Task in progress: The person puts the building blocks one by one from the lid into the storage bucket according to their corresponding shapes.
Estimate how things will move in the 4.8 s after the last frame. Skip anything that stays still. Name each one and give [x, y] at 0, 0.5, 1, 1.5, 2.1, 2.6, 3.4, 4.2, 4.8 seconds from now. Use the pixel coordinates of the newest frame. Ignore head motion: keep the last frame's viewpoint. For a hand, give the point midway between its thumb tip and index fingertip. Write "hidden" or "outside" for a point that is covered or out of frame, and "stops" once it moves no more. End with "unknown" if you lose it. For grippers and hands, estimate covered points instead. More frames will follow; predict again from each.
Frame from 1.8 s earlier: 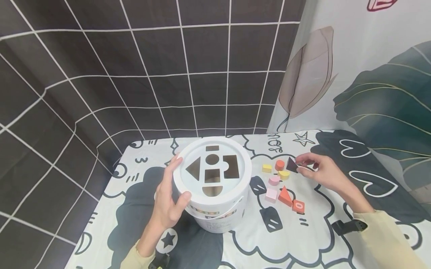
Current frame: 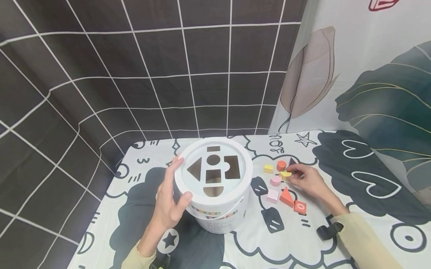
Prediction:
yellow semicircle block: [286, 176] [286, 176] [287, 172] [286, 167] [283, 164] [281, 161] [275, 157] [268, 157] [253, 161]
right hand: [292, 176] [292, 177] [293, 173] [293, 169] [289, 165] [287, 162] [283, 158] [274, 159] [260, 164]

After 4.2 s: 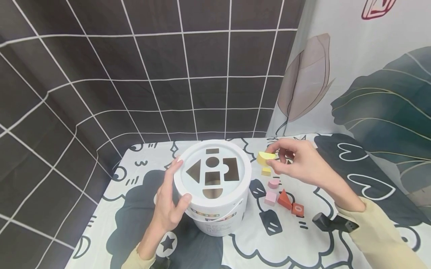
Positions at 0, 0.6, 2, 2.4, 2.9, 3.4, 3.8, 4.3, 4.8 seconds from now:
yellow semicircle block: [266, 158] [252, 163] [220, 180] [213, 186] [211, 189] hidden hidden hidden hidden
right hand: [272, 161] [259, 165] [225, 182] [217, 189] [215, 192] [242, 170] [280, 156] [290, 166] [288, 174]

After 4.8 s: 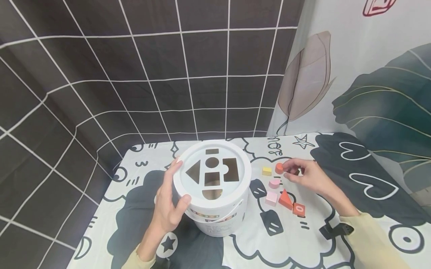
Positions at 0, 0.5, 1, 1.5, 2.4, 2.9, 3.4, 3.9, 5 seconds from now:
pink semicircle block: [274, 183] [274, 183] [274, 183] [274, 183] [274, 182] [275, 178] [276, 175] [277, 171] [274, 161]
right hand: [288, 174] [287, 177] [284, 180] [281, 183] [280, 183] [281, 178] [281, 175] [282, 172] [280, 162]

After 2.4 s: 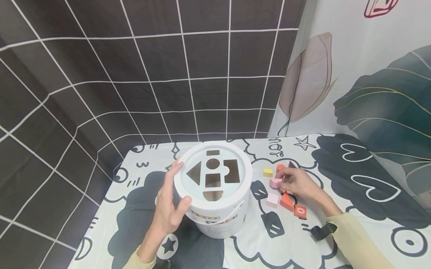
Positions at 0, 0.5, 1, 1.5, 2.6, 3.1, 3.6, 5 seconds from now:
pink semicircle block: [275, 183] [276, 179] [277, 176] [278, 172] [275, 162] [270, 161] [260, 163] [225, 181]
right hand: [281, 184] [282, 180] [282, 177] [283, 173] [281, 163] [277, 162] [267, 164] [230, 182]

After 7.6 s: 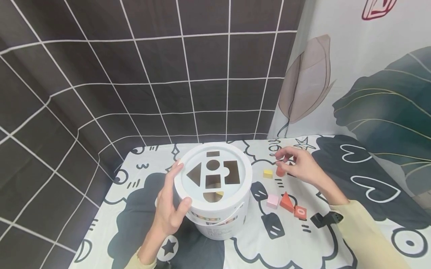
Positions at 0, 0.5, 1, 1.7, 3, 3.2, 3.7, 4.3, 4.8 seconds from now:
orange-red cylinder block: [281, 172] [281, 172] [281, 172] [281, 170] [282, 169] [283, 168] [282, 163] [280, 157] [275, 154]
right hand: [281, 161] [297, 164] [290, 168] [287, 169] [285, 169] [285, 167] [286, 162] [284, 157] [280, 153]

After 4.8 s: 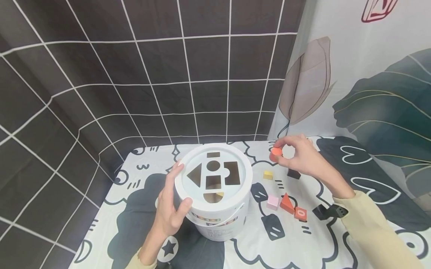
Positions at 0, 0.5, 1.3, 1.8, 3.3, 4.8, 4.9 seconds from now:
orange-red cylinder block: [275, 154] [269, 152] [248, 154] [233, 157] [213, 162] hidden hidden
right hand: [280, 154] [274, 152] [252, 153] [236, 157] [216, 164] [304, 170] [304, 171]

